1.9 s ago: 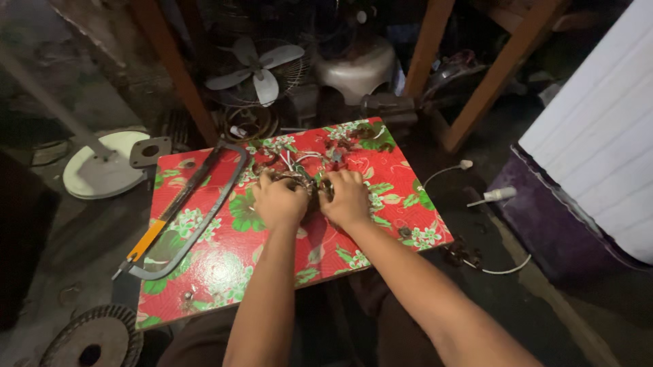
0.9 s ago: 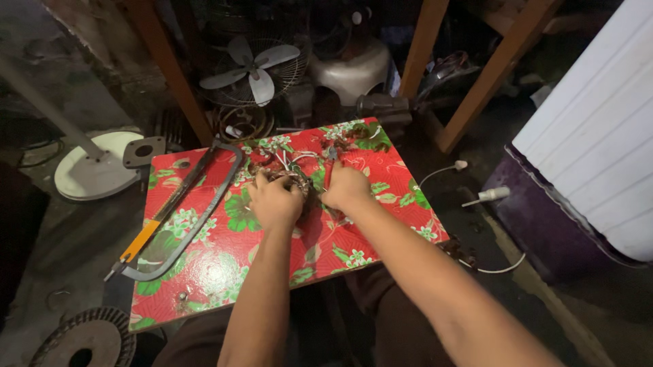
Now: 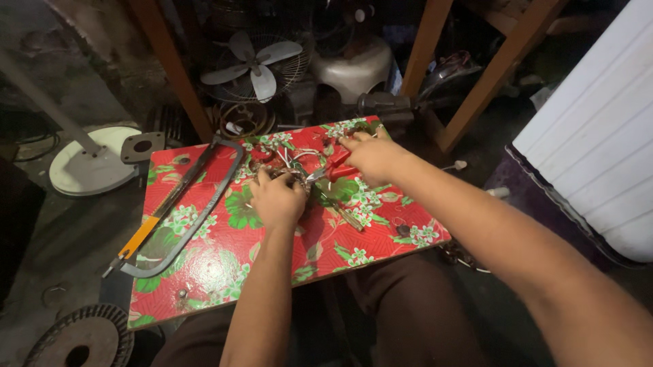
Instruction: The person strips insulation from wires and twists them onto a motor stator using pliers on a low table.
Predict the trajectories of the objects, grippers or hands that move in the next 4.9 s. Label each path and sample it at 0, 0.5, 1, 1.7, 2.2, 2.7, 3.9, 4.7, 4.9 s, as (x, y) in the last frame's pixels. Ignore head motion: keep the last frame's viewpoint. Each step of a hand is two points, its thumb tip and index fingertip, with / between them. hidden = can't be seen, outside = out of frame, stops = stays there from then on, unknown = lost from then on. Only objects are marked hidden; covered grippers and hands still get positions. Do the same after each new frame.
red-handled pliers: (333, 169) (325, 169) (328, 168) (315, 162) (303, 157) (302, 146) (307, 158) (299, 162) (301, 161)
right hand: (372, 179)/(352, 170) (359, 172)/(337, 151) (360, 173)/(340, 156) (353, 168)/(356, 147) (316, 170)/(314, 157) (278, 128)/(277, 118) (317, 166)/(278, 127) (317, 164)/(288, 133) (322, 163)/(294, 142)

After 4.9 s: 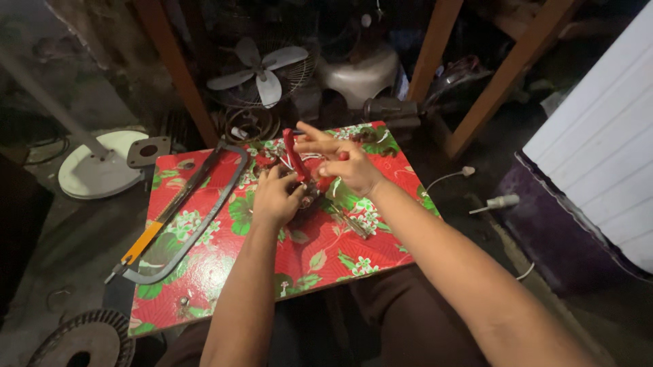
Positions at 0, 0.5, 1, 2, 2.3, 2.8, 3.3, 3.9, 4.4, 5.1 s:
red-handled pliers: (306, 169) (317, 158) (315, 157) (313, 158) (310, 159) (317, 162) (320, 167) (337, 169) (373, 172) (363, 176)
thin flat metal tool: (349, 219) (349, 219) (349, 219) (349, 219) (349, 219) (349, 219) (349, 219) (349, 219) (349, 219) (339, 200)
left hand: (302, 189)/(298, 176) (315, 165)/(313, 159) (310, 165)/(317, 157) (312, 167)/(315, 164) (310, 165)/(311, 162) (316, 167)/(317, 163) (318, 224)/(306, 171) (319, 221)/(305, 167) (319, 192)/(306, 166) (310, 189)/(303, 167)
right hand: (328, 171)/(300, 150) (326, 164)/(300, 147) (339, 163)/(305, 127) (342, 170)/(309, 112) (339, 169)/(305, 112) (337, 159)/(307, 118) (334, 154)/(306, 125) (353, 120)/(352, 130) (400, 150)/(402, 153) (342, 209)/(342, 202)

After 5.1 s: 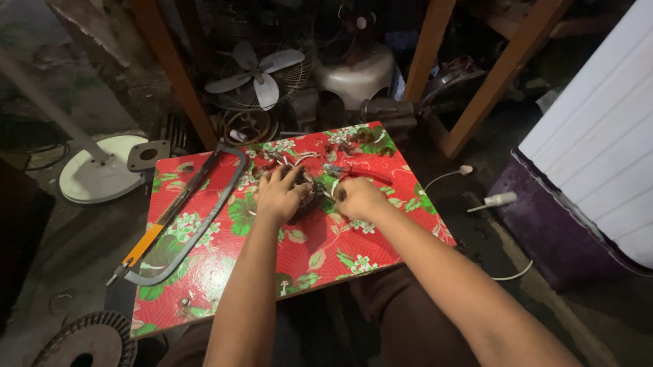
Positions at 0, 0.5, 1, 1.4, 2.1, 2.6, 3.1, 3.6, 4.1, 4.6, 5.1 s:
left hand: (306, 188)/(299, 166) (307, 195)/(307, 172) (303, 192)/(299, 175) (298, 185)/(295, 175) (305, 190)/(299, 182) (302, 190)/(298, 187) (298, 192)/(297, 189) (292, 189)/(287, 177) (293, 186)/(282, 183) (309, 194)/(297, 185) (309, 202)/(298, 184)
right hand: (338, 206)/(338, 200) (321, 189)/(325, 180) (314, 196)/(314, 189) (316, 197)/(318, 191) (317, 197)/(320, 194) (317, 197)/(318, 195) (318, 196)/(317, 194) (318, 198)/(320, 197) (325, 188)/(332, 198) (316, 199)/(318, 189) (319, 193)/(320, 189)

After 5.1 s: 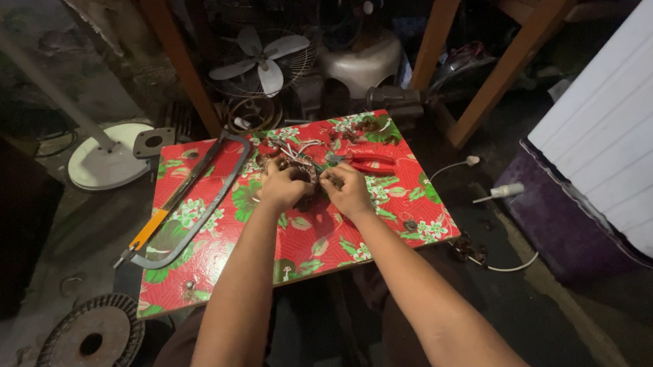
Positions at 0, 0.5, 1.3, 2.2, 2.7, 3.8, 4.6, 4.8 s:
left hand: (313, 189)/(301, 171) (312, 189)/(301, 172) (312, 186)/(297, 170) (312, 187)/(301, 175) (312, 188)/(300, 178) (310, 195)/(281, 146) (310, 199)/(283, 154) (310, 180)/(279, 158)
right hand: (322, 181)/(324, 176) (319, 185)/(320, 182) (318, 180)/(321, 178) (322, 179)/(323, 172) (319, 182)/(322, 180) (329, 173)/(328, 159) (322, 176)/(324, 170) (324, 173)/(326, 165)

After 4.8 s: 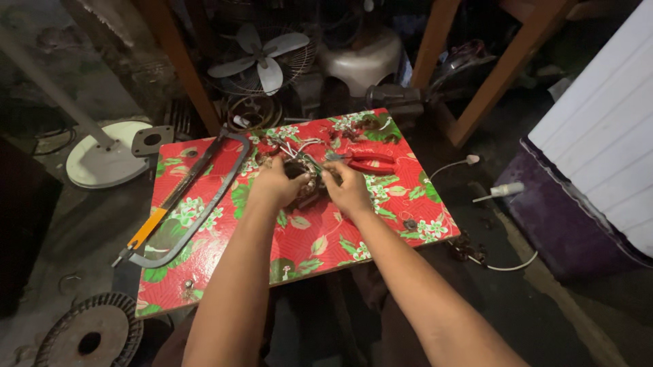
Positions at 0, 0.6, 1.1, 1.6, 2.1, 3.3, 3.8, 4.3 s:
ring-shaped motor stator: (299, 182) (293, 179) (293, 178) (295, 180) (294, 179) (281, 186) stops
left hand: (309, 179)/(277, 157) (274, 169)/(262, 182) (268, 183)/(280, 178) (281, 186)/(282, 179) (283, 178)/(281, 174) (276, 188)/(277, 190) (284, 185)/(270, 178) (302, 210)/(281, 160)
right hand: (323, 172)/(325, 164) (325, 171)/(328, 164) (325, 170)/(327, 162) (325, 172)/(325, 164) (324, 173)/(325, 164) (326, 170)/(329, 163) (318, 180)/(315, 174) (317, 181)/(315, 174)

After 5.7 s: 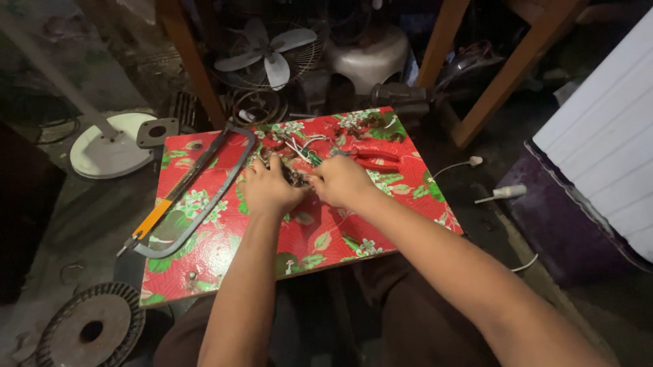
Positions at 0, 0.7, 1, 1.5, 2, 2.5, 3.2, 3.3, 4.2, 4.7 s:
thin flat metal tool: (309, 175) (309, 178) (308, 179) (308, 181) (306, 178) (305, 180) (328, 179) stops
left hand: (311, 187)/(274, 156) (309, 184)/(272, 162) (309, 189)/(272, 162) (311, 189)/(273, 162) (310, 191)/(274, 160) (306, 189)/(271, 160) (314, 193)/(278, 159) (313, 195)/(277, 161) (290, 179)/(278, 159) (290, 182)/(277, 161)
right hand: (312, 180)/(318, 183) (306, 179)/(315, 185) (315, 188)/(319, 187) (312, 185)/(316, 188) (312, 185)/(321, 189) (308, 186)/(309, 188) (328, 180)/(324, 173) (326, 185)/(323, 176) (328, 184)/(325, 177) (328, 180)/(325, 177)

